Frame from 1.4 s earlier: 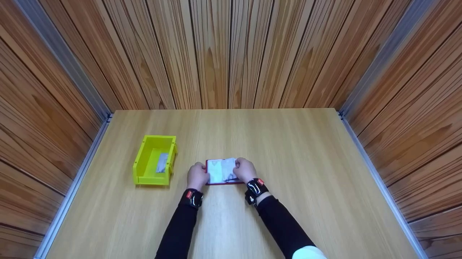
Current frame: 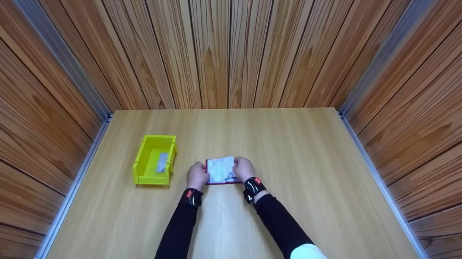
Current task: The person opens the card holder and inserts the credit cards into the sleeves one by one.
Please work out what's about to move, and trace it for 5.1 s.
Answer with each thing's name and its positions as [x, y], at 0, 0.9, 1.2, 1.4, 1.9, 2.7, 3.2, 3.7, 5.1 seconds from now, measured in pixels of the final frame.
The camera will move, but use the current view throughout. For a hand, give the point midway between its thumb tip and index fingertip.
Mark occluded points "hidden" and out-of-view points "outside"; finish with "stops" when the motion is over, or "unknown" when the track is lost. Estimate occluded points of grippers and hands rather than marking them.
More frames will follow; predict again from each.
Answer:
white credit card: [227, 168] [222, 170] [219, 170] stops
right hand: [238, 166] [232, 167] [229, 169] [228, 169] [226, 170] [240, 162] [246, 163] [246, 164] [242, 166]

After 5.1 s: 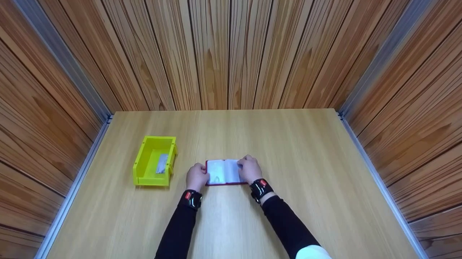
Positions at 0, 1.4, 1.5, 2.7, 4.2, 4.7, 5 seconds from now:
left hand: [209, 173] [210, 173] [210, 173] [211, 174] [191, 153] [169, 152] [163, 159]
right hand: [242, 167] [229, 172] stops

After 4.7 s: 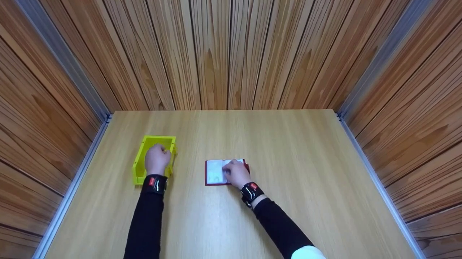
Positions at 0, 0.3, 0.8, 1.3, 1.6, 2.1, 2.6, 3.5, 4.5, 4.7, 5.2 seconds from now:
white credit card: [162, 163] [162, 163] [162, 163] [163, 161] [163, 161] [163, 161] [162, 160] [163, 157] [163, 136] [167, 134] [187, 142]
left hand: [169, 151] [163, 158] [161, 163] [162, 167] [163, 166] [163, 165] [163, 164] [163, 162] [161, 139] [165, 137] [185, 144]

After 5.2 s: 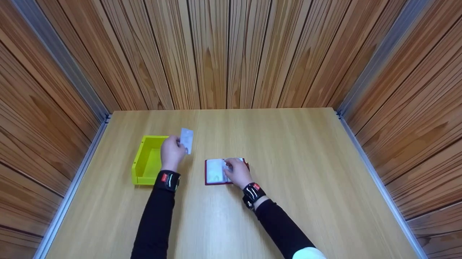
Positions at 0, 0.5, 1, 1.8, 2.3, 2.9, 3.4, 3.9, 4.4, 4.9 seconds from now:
white credit card: [186, 141] [204, 151] [216, 159] [221, 162] [225, 162] [230, 162] [231, 164] [230, 165] stops
left hand: [185, 143] [201, 155] [214, 162] [219, 166] [215, 165] [210, 170] stops
right hand: [228, 166] [227, 164] [229, 160] [230, 160] [234, 159] [239, 159] [240, 161] [240, 162] [239, 163] [237, 165]

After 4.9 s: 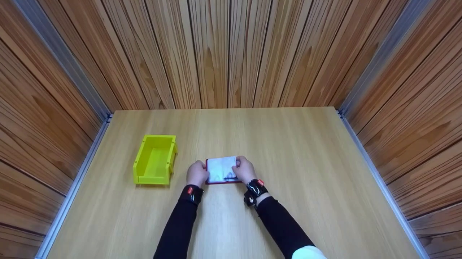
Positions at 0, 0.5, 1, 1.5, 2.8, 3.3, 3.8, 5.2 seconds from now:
white credit card: [230, 167] [228, 168] [223, 169] [220, 169] [216, 170] stops
right hand: [238, 164] [237, 165] [232, 165] [229, 167] [227, 172] [231, 163] [243, 158] [256, 166]

